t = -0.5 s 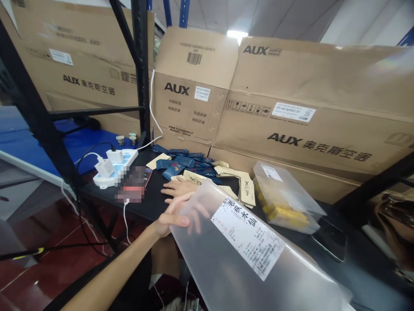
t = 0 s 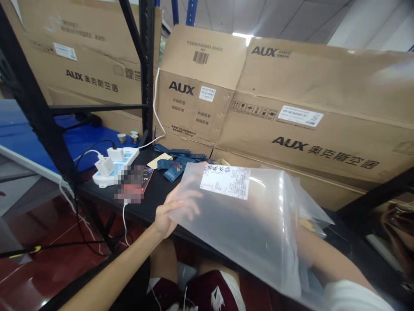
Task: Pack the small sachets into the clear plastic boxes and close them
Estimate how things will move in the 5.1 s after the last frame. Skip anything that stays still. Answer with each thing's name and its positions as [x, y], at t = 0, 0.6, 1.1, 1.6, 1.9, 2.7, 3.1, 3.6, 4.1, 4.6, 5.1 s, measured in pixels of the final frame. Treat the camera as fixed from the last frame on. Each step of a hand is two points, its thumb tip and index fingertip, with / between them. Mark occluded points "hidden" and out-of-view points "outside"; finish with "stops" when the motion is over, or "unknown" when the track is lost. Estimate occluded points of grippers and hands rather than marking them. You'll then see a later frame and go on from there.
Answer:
clear plastic box with white label: [236, 225] [223, 199] [214, 191] [201, 176] [197, 175] [194, 178] [206, 184] [215, 185] [221, 188] [221, 184] [152, 134]
dark blue sachet: hidden hidden [186, 133] [272, 138] [265, 149] [245, 148] [237, 186] [247, 189] [207, 195] [187, 185] [124, 159]
left hand: [186, 201]/[195, 179] [176, 193]/[185, 179] [176, 194]/[182, 177] [175, 193]/[173, 178] [174, 193]/[172, 178] [171, 194]/[172, 178] [179, 193]/[178, 179] [183, 192]/[181, 180] [190, 192]/[190, 182] [193, 185]/[192, 185] [133, 156]/[141, 155]

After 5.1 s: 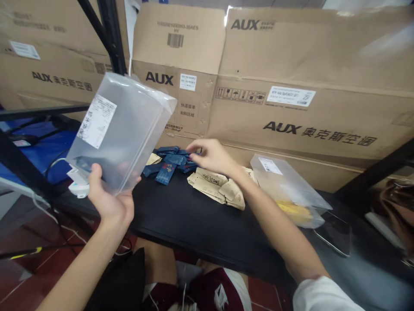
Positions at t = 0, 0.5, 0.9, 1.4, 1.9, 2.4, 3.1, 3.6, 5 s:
clear plastic box with white label: [122, 134] [157, 151] [175, 162] [192, 165] [188, 171] [185, 175] [188, 173] [202, 185] [186, 168]
dark blue sachet: [89, 166] [122, 169] [139, 171] [155, 179] [156, 178] [153, 179] [153, 178] [164, 180] hidden
dark blue sachet: [166, 172] [175, 192] [182, 208] [199, 207] [250, 163] [251, 164] [261, 164] [232, 182] [149, 181]
left hand: [100, 161]/[113, 158] [133, 168]/[143, 170] [148, 173]/[155, 174] [159, 175]/[166, 176] [166, 178]/[167, 180] [165, 179]/[163, 181] [165, 178]/[164, 180] [173, 182]/[171, 183] [162, 184]/[159, 180]
right hand: [193, 157]/[185, 153] [170, 194]/[152, 187] [178, 207]/[183, 198] [208, 212]/[194, 198] [249, 172]/[253, 148] [247, 174]/[256, 153] [254, 175]/[266, 151] [233, 191]/[232, 175] unknown

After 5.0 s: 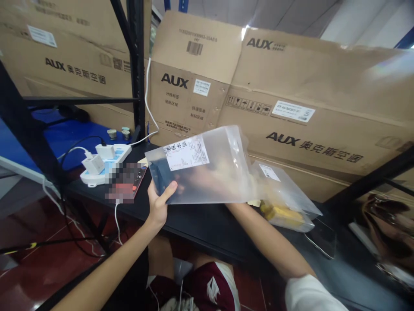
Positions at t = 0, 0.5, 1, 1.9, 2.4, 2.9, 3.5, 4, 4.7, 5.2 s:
clear plastic box with white label: [197, 168] [203, 177] [200, 173] [200, 174] [222, 202] [221, 196] [176, 152] [183, 157] [190, 163] [200, 176]
dark blue sachet: [164, 176] [168, 176] [170, 176] [174, 178] hidden hidden hidden hidden hidden hidden
dark blue sachet: hidden hidden [253, 180] [262, 178] [206, 201] [189, 184] hidden hidden hidden hidden
dark blue sachet: hidden hidden hidden hidden hidden hidden hidden hidden [216, 152] [194, 181]
left hand: [175, 180]/[169, 177] [178, 185]/[173, 178] [183, 182]/[177, 178] [187, 183]/[179, 180] [200, 199]/[192, 183] [198, 193]/[189, 180] [163, 169]/[159, 168] [168, 171]/[164, 168] [177, 175]/[169, 170] [184, 181]/[174, 171]

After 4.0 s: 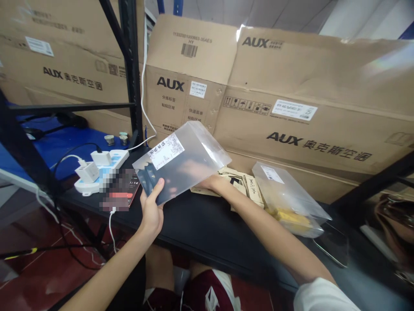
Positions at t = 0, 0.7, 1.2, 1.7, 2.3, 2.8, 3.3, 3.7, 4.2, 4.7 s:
clear plastic box with white label: [180, 162] [187, 168] [199, 181] [198, 176] [205, 182] [164, 159] [176, 164] [175, 164] [171, 163] [175, 162]
dark blue sachet: hidden [214, 155] [192, 187] [170, 181] [175, 183] hidden hidden hidden hidden hidden
dark blue sachet: hidden hidden hidden hidden hidden [201, 167] [209, 173] [214, 165] [223, 150] [234, 144]
left hand: [164, 177]/[161, 174] [173, 180]/[166, 175] [181, 187]/[171, 176] [180, 184]/[171, 177] [185, 190]/[177, 180] [156, 176]/[149, 173] [166, 177]/[156, 171] [166, 178]/[158, 173] [164, 177]/[154, 170] [165, 177]/[154, 169]

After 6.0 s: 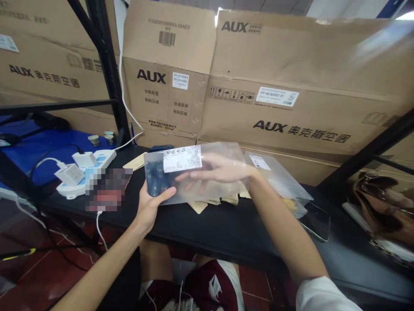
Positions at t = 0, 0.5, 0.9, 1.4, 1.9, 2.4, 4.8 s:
clear plastic box with white label: [194, 173] [146, 153] [154, 154] [164, 157] [163, 158] [161, 158] [155, 156]
dark blue sachet: [198, 171] [198, 171] [197, 172] [196, 174] [199, 160] [204, 128] [144, 176]
tan paper sachet with calligraphy: [204, 180] [204, 180] [204, 180] [207, 191] stops
left hand: [174, 187]/[164, 176] [140, 172]/[142, 172] [147, 172]/[144, 173] [157, 175]/[150, 174] [158, 175]/[150, 174] [158, 176]/[149, 175] [134, 174]/[137, 171]
right hand: [189, 173]/[180, 172] [197, 153]/[191, 150] [205, 171]/[194, 170] [200, 180]/[191, 171] unknown

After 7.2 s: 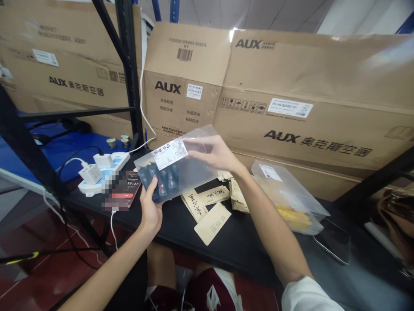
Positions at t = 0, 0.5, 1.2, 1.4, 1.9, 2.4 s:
clear plastic box with white label: [180, 163] [162, 158] [167, 159] stops
dark blue sachet: [175, 175] [158, 174] [162, 174] stops
left hand: [156, 177]/[155, 174] [145, 176]/[149, 176] stops
right hand: [190, 149]/[185, 143] [201, 167]/[196, 163] [207, 161]/[201, 160] [207, 162]/[202, 162] [210, 163]/[204, 161] [206, 159]/[200, 160]

